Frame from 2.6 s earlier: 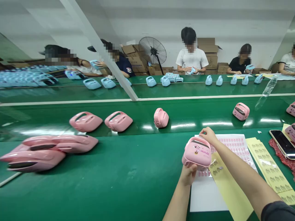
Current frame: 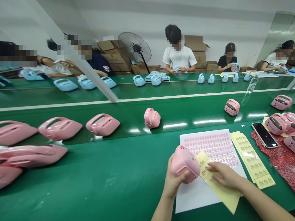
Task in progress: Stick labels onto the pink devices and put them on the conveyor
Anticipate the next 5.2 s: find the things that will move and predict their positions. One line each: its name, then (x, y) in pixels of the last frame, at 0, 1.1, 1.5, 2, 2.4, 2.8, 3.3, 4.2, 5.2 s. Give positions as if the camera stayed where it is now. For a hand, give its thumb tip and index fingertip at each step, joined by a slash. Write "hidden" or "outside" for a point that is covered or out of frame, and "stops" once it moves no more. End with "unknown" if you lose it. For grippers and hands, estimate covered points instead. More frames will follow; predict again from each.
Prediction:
pink device with handle: (185, 165) (193, 159) (199, 160) (198, 161) (195, 162) (193, 163) (199, 124) (219, 111) (219, 111)
pink device with handle: (152, 118) (152, 118) (152, 118) (152, 118) (152, 118) (152, 118) (152, 118) (166, 117) (181, 172)
left hand: (188, 171)/(179, 151) (184, 152)/(187, 147) (192, 155)/(188, 147) (191, 156)/(187, 148) unknown
right hand: (213, 178)/(206, 167) (212, 164)/(214, 165) (205, 156)/(208, 158) (203, 157)/(206, 159) (203, 156)/(206, 160) (206, 151)/(205, 150) (209, 123)/(213, 113) (207, 126)/(211, 117) (208, 163)/(208, 164)

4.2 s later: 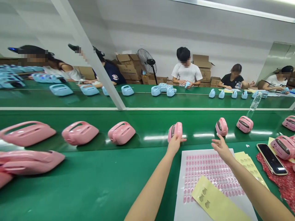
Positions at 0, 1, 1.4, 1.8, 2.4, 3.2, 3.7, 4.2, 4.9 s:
pink device with handle: (175, 133) (189, 198) (193, 193) (199, 186) (201, 187) (201, 187) (200, 186) (207, 191) (205, 192)
nearly empty yellow label sheet: (218, 201) (218, 201) (227, 216) outside outside outside outside (222, 213) (222, 213)
left hand: (182, 133)/(182, 134) (170, 197)/(178, 178) (175, 182)/(184, 173) (187, 174)/(190, 170) (190, 175)/(191, 170) (190, 176)/(192, 174) (190, 175)/(192, 174) (197, 184)/(191, 176) (197, 186)/(191, 177)
right hand: (212, 143)/(216, 133) (212, 187)/(212, 188) (211, 197)/(210, 201) (211, 200)/(209, 204) (210, 200)/(209, 205) (209, 201)/(207, 205) (214, 207)/(215, 208) (208, 183)/(211, 185) (208, 187)/(209, 189)

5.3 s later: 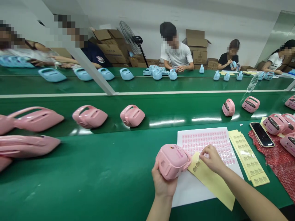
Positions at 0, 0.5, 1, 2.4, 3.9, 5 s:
pink device with handle: (173, 161) (166, 158) (176, 156) (254, 139) stops
white sheet of pink labels: (207, 164) (207, 164) (207, 164) (207, 162) (206, 172) (206, 171)
left hand: (159, 157)/(166, 149) (149, 159)/(164, 144) (159, 158)/(173, 147) (189, 144)/(188, 142) (184, 152)/(183, 149) (215, 152)/(216, 146)
right hand: (201, 154)/(202, 156) (195, 147)/(193, 140) (192, 141)/(188, 147) (190, 147)/(189, 132) (225, 145)/(226, 144) (221, 148)/(218, 149)

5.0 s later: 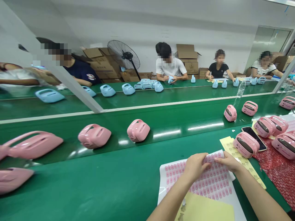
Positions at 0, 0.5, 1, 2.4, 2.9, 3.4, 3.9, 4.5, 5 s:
pink device with handle: (247, 145) (247, 145) (247, 145) (210, 165) (177, 165) (184, 165) (184, 166) (183, 169) (183, 174)
left hand: (209, 165)/(210, 157) (207, 163)/(207, 158) (192, 162)/(192, 165) (197, 188)/(200, 157) (166, 171)/(175, 159) (171, 167)/(182, 156) (173, 167)/(186, 154) (170, 174)/(185, 161) (185, 192)/(175, 159)
right hand: (213, 160)/(212, 161) (215, 157)/(214, 153) (215, 150)/(218, 153) (218, 147)/(216, 151) (222, 145)/(221, 147) (195, 160)/(196, 164) (196, 161)/(195, 165) (202, 150)/(202, 145) (218, 143)/(218, 145)

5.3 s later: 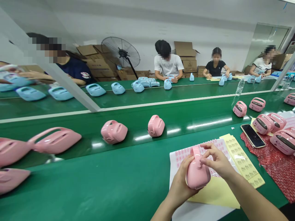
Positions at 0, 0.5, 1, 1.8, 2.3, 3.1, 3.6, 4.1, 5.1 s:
pink device with handle: (198, 169) (200, 170) (199, 174) (209, 134) (217, 115) (219, 114) stops
pink device with handle: (156, 126) (156, 126) (156, 126) (156, 126) (156, 126) (145, 134) (168, 165) (170, 166) (183, 166)
nearly empty yellow label sheet: (214, 192) (214, 192) (214, 192) (214, 192) (204, 173) (210, 185) (210, 185) (211, 180) (210, 183)
left hand: (199, 188)/(193, 158) (200, 188)/(197, 159) (202, 189)/(196, 162) (203, 186)/(199, 165) (201, 182)/(203, 168) (176, 165)/(174, 154) (152, 179)/(162, 161) (158, 170)/(165, 161) (185, 161)/(178, 156)
right hand: (200, 159)/(201, 163) (199, 163)/(201, 168) (203, 173)/(198, 161) (214, 130)/(217, 132) (218, 112)/(220, 110) (177, 128)/(180, 130) (195, 164)/(194, 159) (197, 172)/(194, 174) (195, 165)/(198, 165)

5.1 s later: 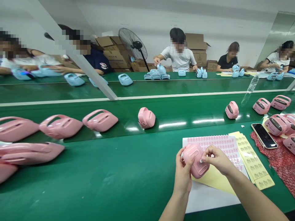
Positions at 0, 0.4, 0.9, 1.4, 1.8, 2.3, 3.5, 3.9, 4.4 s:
pink device with handle: (195, 160) (196, 160) (185, 159) (182, 162) (187, 160) (193, 155) (194, 162) (204, 164) (205, 166)
left hand: (192, 154)/(185, 148) (193, 154)/(185, 148) (176, 151)/(177, 150) (174, 156)/(176, 147) (170, 160)/(185, 148) (178, 157)/(190, 145) (202, 177)/(188, 150) (209, 178)/(199, 154) (210, 180)/(201, 155)
right hand: (202, 159)/(204, 160) (200, 158)/(203, 160) (201, 165)/(202, 167) (221, 140)/(219, 136) (227, 136)/(226, 137) (202, 152)/(203, 157) (222, 135)/(222, 138) (205, 156)/(207, 161) (208, 158)/(206, 161)

